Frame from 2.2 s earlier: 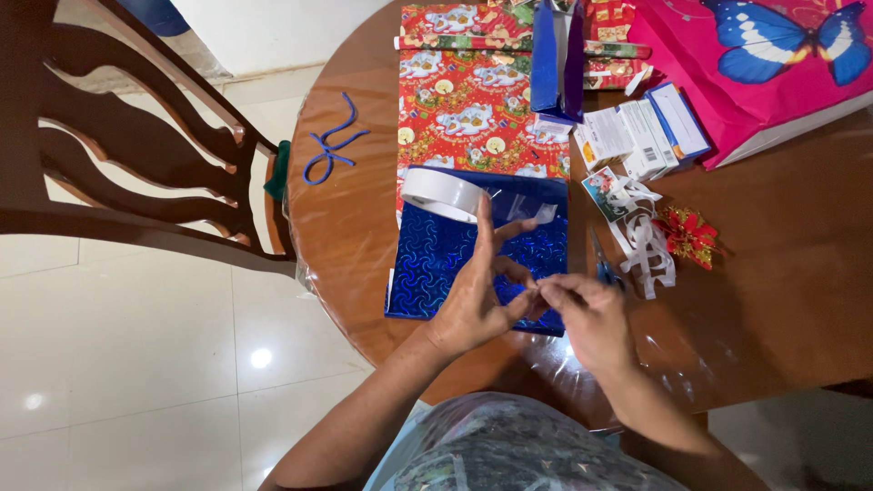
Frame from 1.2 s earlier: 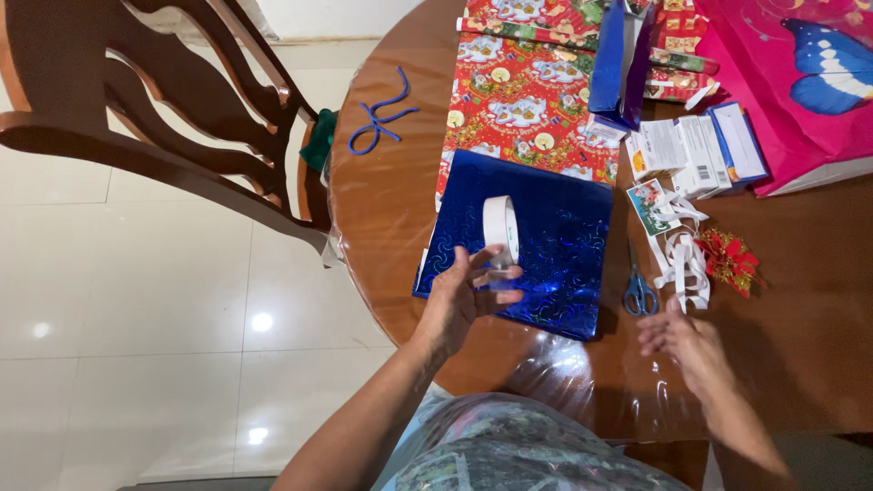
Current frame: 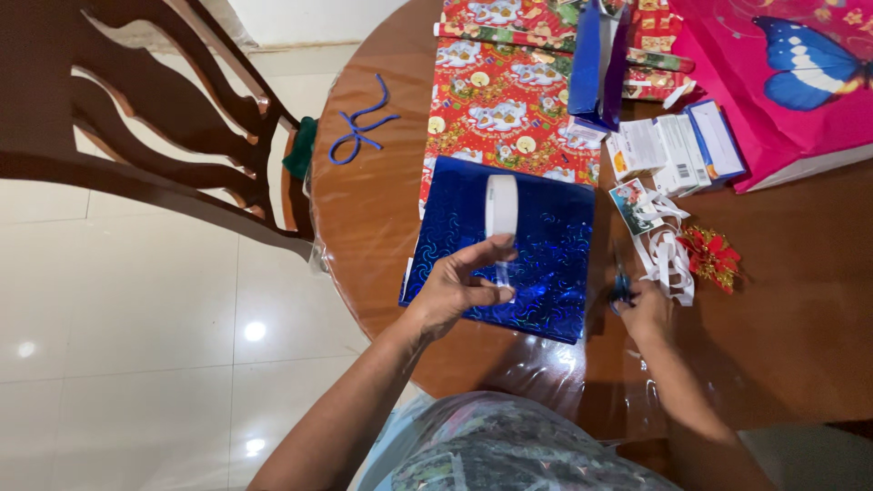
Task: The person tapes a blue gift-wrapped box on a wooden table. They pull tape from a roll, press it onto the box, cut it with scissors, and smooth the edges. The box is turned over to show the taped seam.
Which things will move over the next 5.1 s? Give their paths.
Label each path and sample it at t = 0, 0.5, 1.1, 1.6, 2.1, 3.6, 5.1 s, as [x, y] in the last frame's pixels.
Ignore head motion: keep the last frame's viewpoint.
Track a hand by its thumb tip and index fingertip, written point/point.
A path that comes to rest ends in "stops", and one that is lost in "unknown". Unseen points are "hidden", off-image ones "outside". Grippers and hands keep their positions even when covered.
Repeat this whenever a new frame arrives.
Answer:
roll of clear tape: [502, 207] [525, 223] [538, 237] [522, 238] [492, 227] [456, 182] [524, 202]
blue-handled scissors: [619, 280] [620, 309] [554, 330] [539, 311] [554, 301] [536, 285] [536, 285]
left hand: [504, 296]/[511, 241] [495, 302]/[522, 254] [493, 312]/[527, 267] [485, 308]/[516, 265] [474, 304]/[500, 240] [482, 257]/[471, 187] [517, 244]/[528, 206]
right hand: [617, 304]/[630, 289] [629, 323]/[626, 306] [577, 356]/[557, 337] [559, 336]/[543, 318] [575, 322]/[560, 296] [517, 255]/[522, 251] [528, 245]/[528, 222]

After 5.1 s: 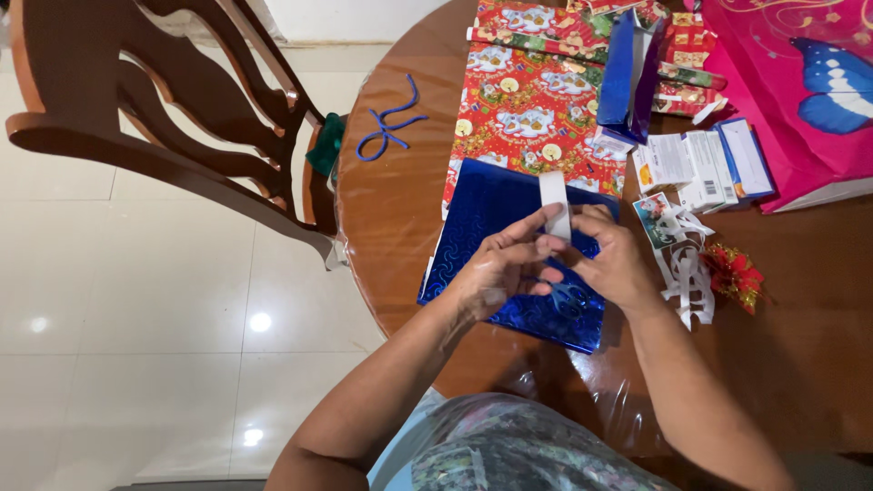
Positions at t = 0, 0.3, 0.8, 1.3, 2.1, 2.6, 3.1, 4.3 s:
roll of clear tape: [554, 206] [554, 194] [561, 201] [572, 195] [552, 213] [527, 213] [511, 224] [521, 240]
blue-handled scissors: [561, 292] [561, 292] [561, 292] [561, 292] [561, 292] [556, 288] [546, 287] [532, 298]
left hand: [546, 246]/[557, 209] [511, 213]/[541, 240] [532, 237]/[537, 240] [530, 260]/[537, 252] [526, 275]/[538, 241] [520, 272]/[527, 226] [500, 273]/[508, 228] [493, 281]/[516, 248]
right hand: [555, 248]/[556, 226] [571, 235]/[560, 225] [565, 232]/[564, 234] [585, 219]/[572, 212] [550, 248]/[544, 228] [565, 287]/[562, 272] [559, 317]/[558, 291] [550, 322]/[531, 305]

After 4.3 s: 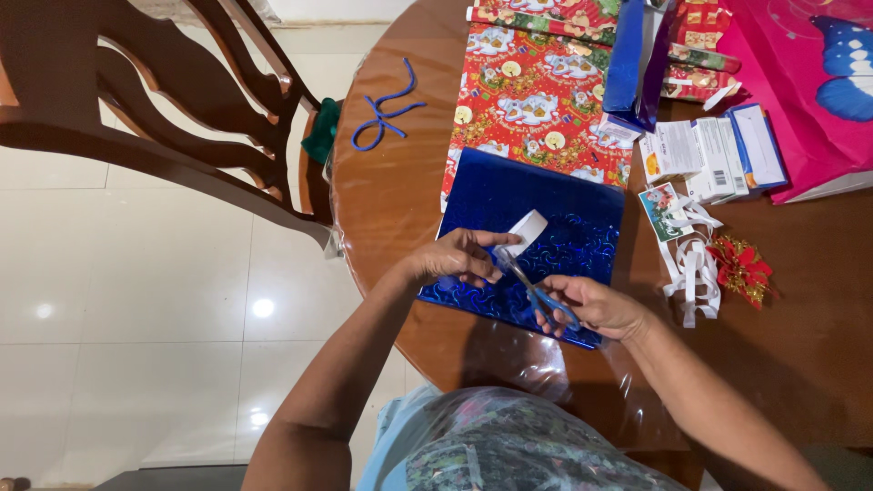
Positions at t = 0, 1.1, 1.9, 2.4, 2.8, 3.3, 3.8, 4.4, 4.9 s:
roll of clear tape: [524, 233] [505, 214] [503, 197] [512, 191] [526, 203] [528, 198] [569, 208] [582, 189] [599, 198]
blue-handled scissors: [535, 292] [555, 274] stops
left hand: [495, 275]/[519, 240] [500, 272]/[512, 213] [511, 246]/[512, 192] [536, 249]/[528, 196] [535, 263]/[537, 211] [528, 245]/[534, 204] [539, 239]/[553, 219] [535, 230]/[539, 231] [545, 258]/[543, 231]
right hand: [553, 317]/[534, 299] [569, 285]/[570, 278] [533, 290]/[540, 287] [491, 304]/[497, 288] [480, 295]/[489, 270] [497, 293]/[521, 208] [542, 247]/[539, 233] [570, 218]/[552, 203] [573, 216]/[563, 194]

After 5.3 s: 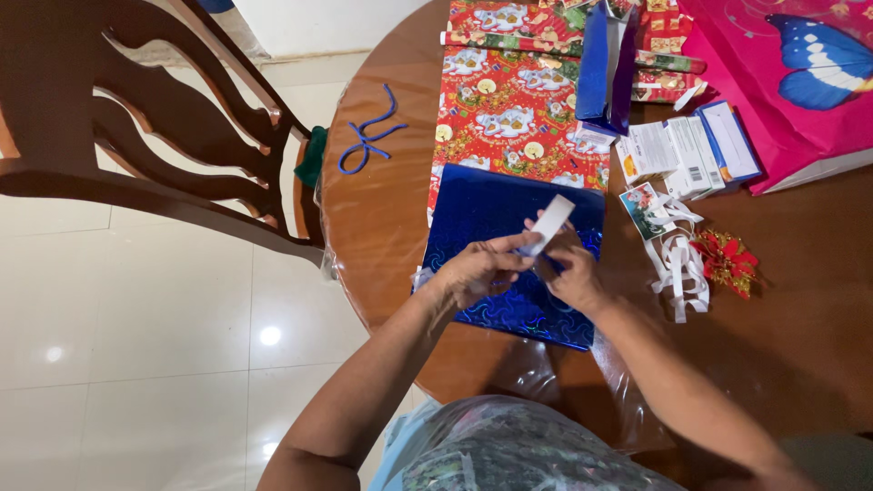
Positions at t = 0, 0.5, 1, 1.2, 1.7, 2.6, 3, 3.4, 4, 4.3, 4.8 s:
roll of clear tape: [548, 225] [496, 221] [492, 229] [491, 228] [493, 229] [491, 226] [495, 228] [499, 230] [494, 251] [495, 251] [493, 263]
blue-handled scissors: [538, 277] [540, 275] [540, 290] [528, 300] [510, 284] [540, 272] hidden hidden hidden [538, 272] [538, 272]
left hand: [526, 265]/[537, 241] [497, 263]/[501, 235] [479, 278]/[488, 248] [476, 278]/[486, 248] [475, 279]/[486, 250] [476, 278]/[488, 237] [480, 282]/[493, 238] [484, 283]/[500, 240] [484, 294]/[503, 256] [483, 291]/[494, 257] [470, 293]/[487, 274]
right hand: [533, 258]/[531, 242] [560, 301]/[553, 280] [564, 316]/[548, 289] [551, 319]/[533, 301] [533, 300]/[514, 287] [555, 282]/[550, 275] [493, 258]/[500, 236] [495, 247]/[501, 234] [517, 237]/[523, 234] [522, 231]/[522, 228] [526, 261]/[517, 252]

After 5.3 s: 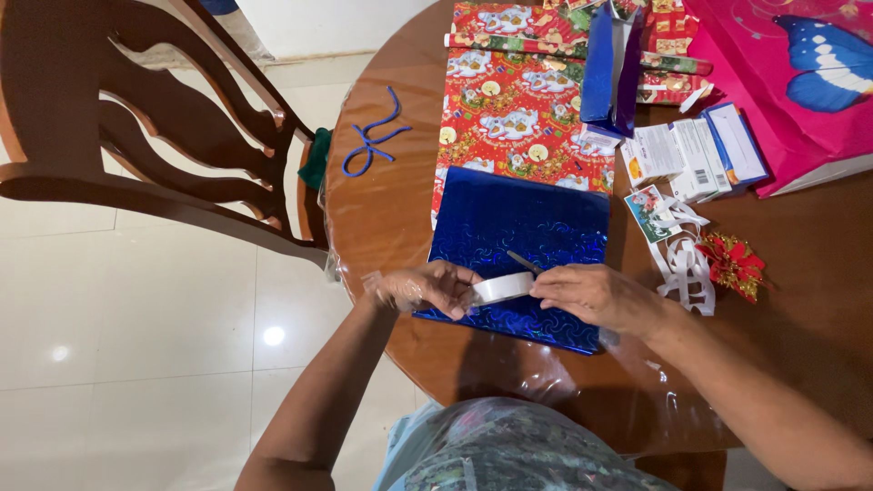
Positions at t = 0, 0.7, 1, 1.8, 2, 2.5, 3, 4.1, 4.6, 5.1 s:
roll of clear tape: [502, 288] [509, 286] [511, 289] [507, 292] [509, 295] [507, 292] [516, 277] [528, 252] [628, 260] [703, 322]
left hand: [460, 321]/[490, 299] [466, 320]/[494, 297] [472, 321]/[498, 300] [476, 328]/[496, 306] [476, 329]/[497, 305] [480, 325]/[501, 302] [487, 313]/[510, 286] [520, 309]/[534, 270] [525, 293]/[536, 239] [485, 285]/[473, 230]
right hand: [546, 308]/[537, 293] [534, 296]/[531, 276] [523, 313]/[516, 277] [526, 301]/[522, 292] [527, 301]/[511, 286] [529, 293]/[525, 291] [539, 271]/[544, 264] [554, 255]/[560, 248] [645, 277]/[646, 266] [671, 324]/[687, 329]

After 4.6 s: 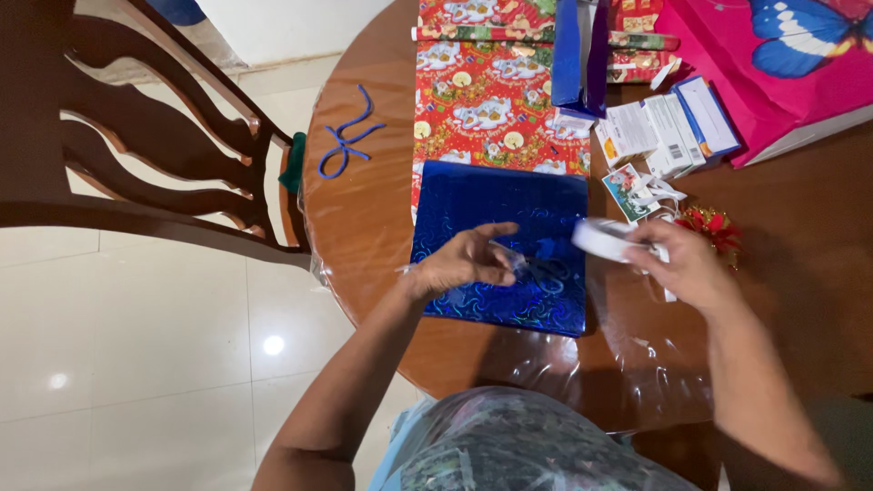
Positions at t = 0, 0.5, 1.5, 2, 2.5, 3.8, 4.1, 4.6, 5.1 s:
roll of clear tape: [608, 241] [688, 298] [677, 302] stops
blue-handled scissors: [537, 270] [537, 270] [610, 273] [610, 288] stops
left hand: [508, 282]/[517, 227] [470, 276]/[455, 222] [462, 288]/[469, 269] [487, 271]/[463, 221] [454, 263]/[425, 230] [427, 253]/[372, 213] [429, 248]/[387, 208] [498, 324]/[482, 247] [496, 319]/[478, 245]
right hand: [629, 257]/[629, 247] [658, 303]/[675, 306] [612, 274]/[626, 264] [499, 283]/[506, 247] [510, 302]/[530, 259] [522, 221]/[528, 187] [507, 285]/[514, 241] [525, 328]/[522, 285] [531, 326]/[522, 300]

